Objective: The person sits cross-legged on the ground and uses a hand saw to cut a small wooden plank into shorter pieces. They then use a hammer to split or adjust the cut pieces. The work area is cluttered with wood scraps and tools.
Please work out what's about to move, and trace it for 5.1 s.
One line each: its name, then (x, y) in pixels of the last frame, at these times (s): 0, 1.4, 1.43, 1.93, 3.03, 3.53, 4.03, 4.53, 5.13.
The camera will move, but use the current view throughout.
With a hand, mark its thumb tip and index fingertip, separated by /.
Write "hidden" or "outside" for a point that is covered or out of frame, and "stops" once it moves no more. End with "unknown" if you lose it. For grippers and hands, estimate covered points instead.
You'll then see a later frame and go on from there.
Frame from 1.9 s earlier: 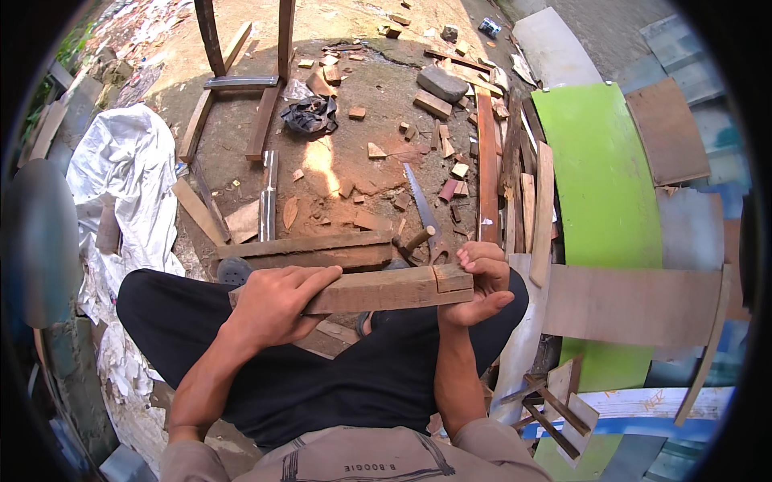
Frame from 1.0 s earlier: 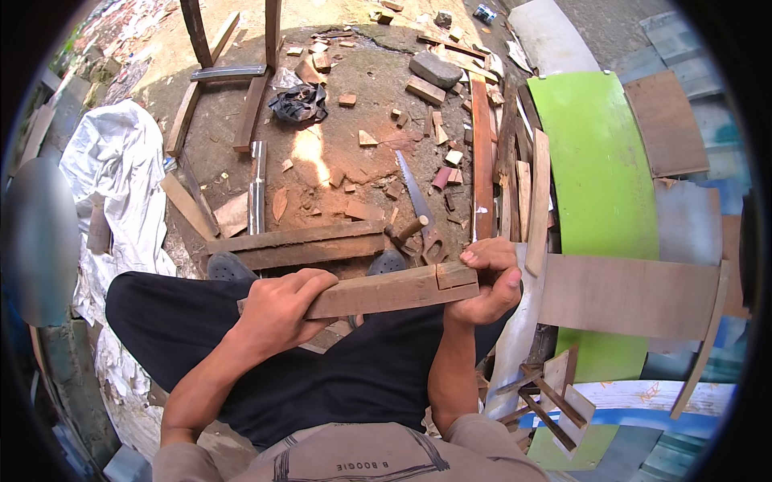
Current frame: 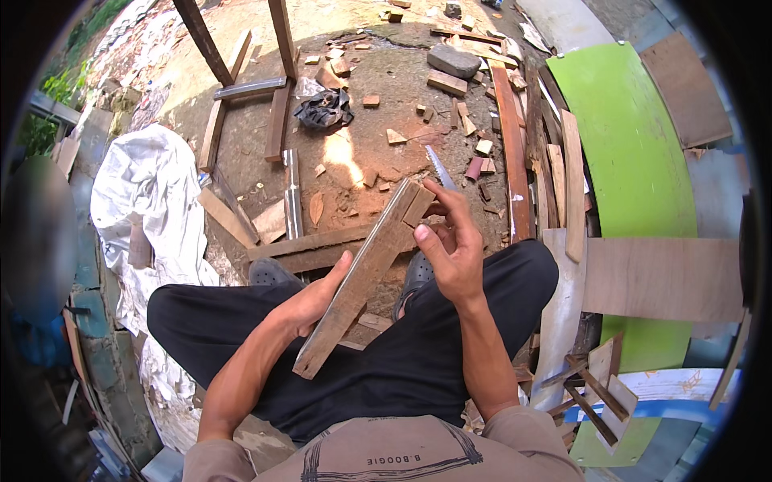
notched wooden plank: (365, 275) (329, 257) (325, 258) (325, 251) (326, 247) (325, 237) (333, 238) stops
hand saw with wooden handle: (443, 175) (461, 206) (456, 207) (456, 202) (462, 214) (460, 204) (434, 237) (353, 277) (387, 268)
left hand: (344, 248)/(368, 295) (332, 273)/(330, 244) (333, 272)/(332, 243) (330, 262)/(335, 231) (330, 264)/(334, 236) (319, 250)/(326, 230) stops
right hand: (414, 230)/(427, 184) (475, 258)/(485, 266) (475, 259)/(486, 268) (478, 247)/(486, 256) (478, 246)/(478, 249) (464, 232)/(464, 233) (457, 264)/(460, 273) (380, 319)/(392, 302) (395, 326)/(407, 293)

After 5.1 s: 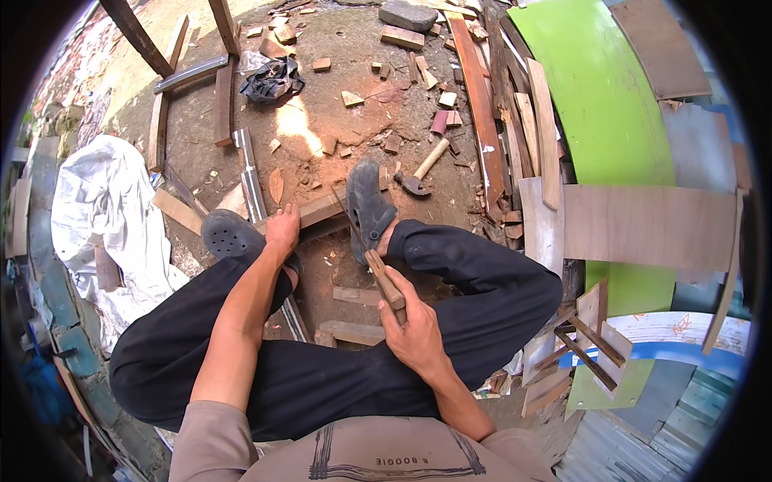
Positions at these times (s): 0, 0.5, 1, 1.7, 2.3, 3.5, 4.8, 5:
hand saw with wooden handle: (368, 251) (372, 263) (353, 248) (357, 257) (360, 254) (353, 244) (352, 232) (354, 234)
left hand: (290, 225)/(293, 213) (307, 232)/(299, 204) (306, 232)/(301, 203) (306, 231)/(305, 204) (303, 225)/(301, 201) stops
right hand: (383, 305)/(390, 268) (386, 326)/(394, 284) (361, 305)/(366, 261) (367, 309)/(372, 269) (370, 300)/(374, 262) (362, 285)/(366, 243) stops

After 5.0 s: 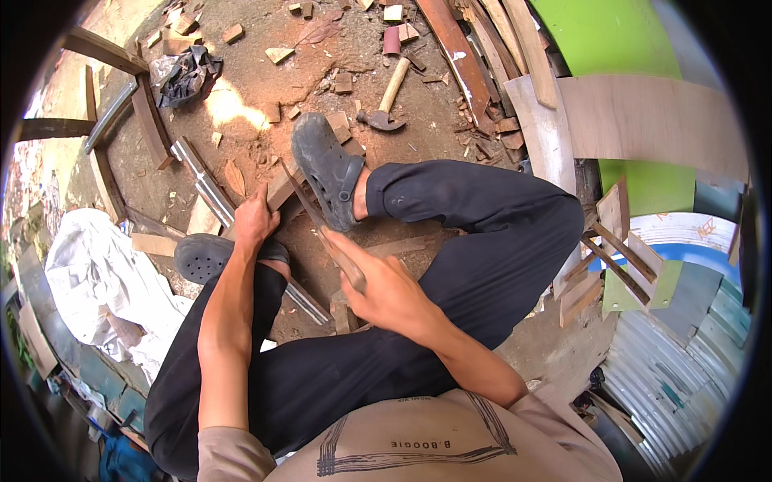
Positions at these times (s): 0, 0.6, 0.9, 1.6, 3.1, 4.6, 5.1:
hand saw with wooden handle: (317, 222) (326, 243) (320, 231) (310, 210) (331, 246) (310, 212) (304, 199)
right hand: (345, 279)/(334, 225) (350, 299)/(340, 245) (349, 283)/(337, 230) (332, 262)/(321, 209) (359, 305)/(344, 246) (335, 265)/(321, 213) (326, 258)/(318, 205)

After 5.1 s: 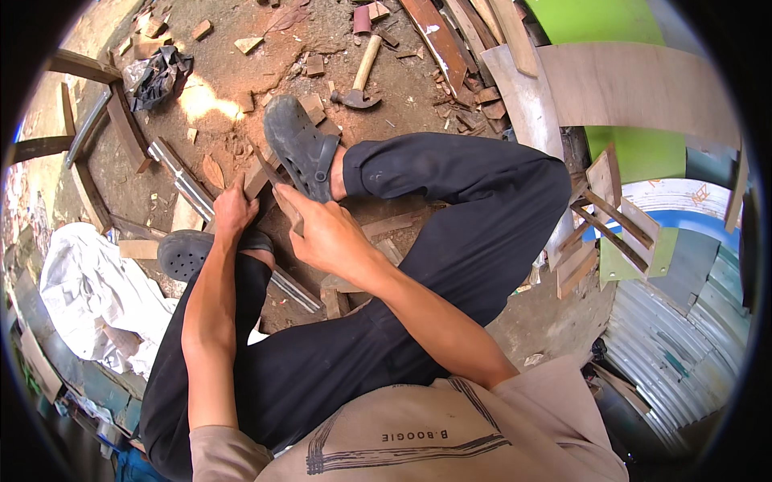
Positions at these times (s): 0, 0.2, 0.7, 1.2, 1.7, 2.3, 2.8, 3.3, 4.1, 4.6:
hand saw with wooden handle: (276, 183) (319, 236) (310, 225) (281, 195) (281, 186) (313, 238) (289, 205) (284, 198) (300, 225) (294, 214)
right hand: (304, 241)/(291, 188) (352, 308)/(330, 241) (351, 294)/(327, 232) (304, 250)/(288, 184) (306, 230)/(293, 183) (356, 304)/(333, 246) (321, 263)/(304, 207) (313, 249)/(295, 194) (343, 276)/(321, 225) (345, 260)/(318, 209)

